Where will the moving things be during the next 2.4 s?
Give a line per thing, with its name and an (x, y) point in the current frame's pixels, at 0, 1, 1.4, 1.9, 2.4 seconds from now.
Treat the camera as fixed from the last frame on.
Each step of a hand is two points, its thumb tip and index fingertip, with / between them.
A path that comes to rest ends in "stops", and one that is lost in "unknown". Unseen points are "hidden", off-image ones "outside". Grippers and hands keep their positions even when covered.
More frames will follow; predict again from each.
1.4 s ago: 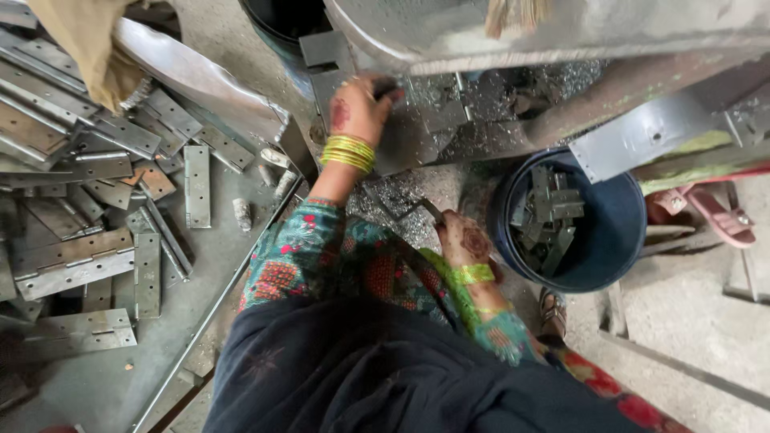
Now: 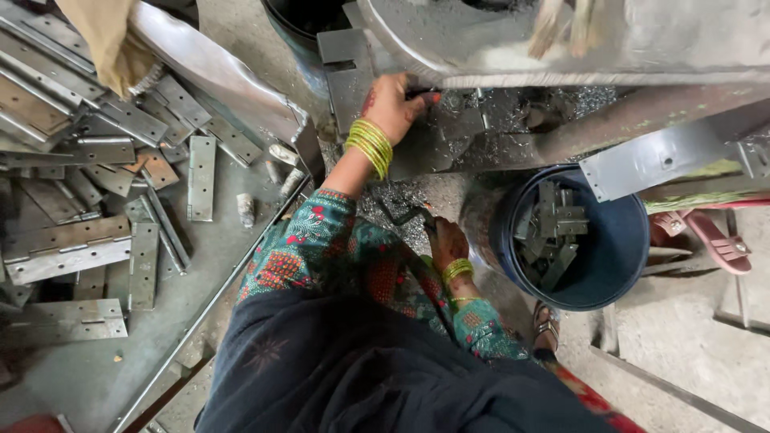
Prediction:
long metal drill bit: hidden hidden (463, 162) (488, 213) (726, 284)
bent metal crank handle with red cloth grip: (417, 212) (423, 212) (426, 216) (439, 224) (457, 235)
left hand: (432, 98)/(428, 86) (417, 85)/(409, 81) (457, 185)/(457, 174) (473, 248)/(455, 233) (409, 252)/(408, 231)
right hand: (426, 227)/(431, 220) (439, 236)/(441, 231) (433, 232)/(434, 229) (500, 221)/(488, 217) outside

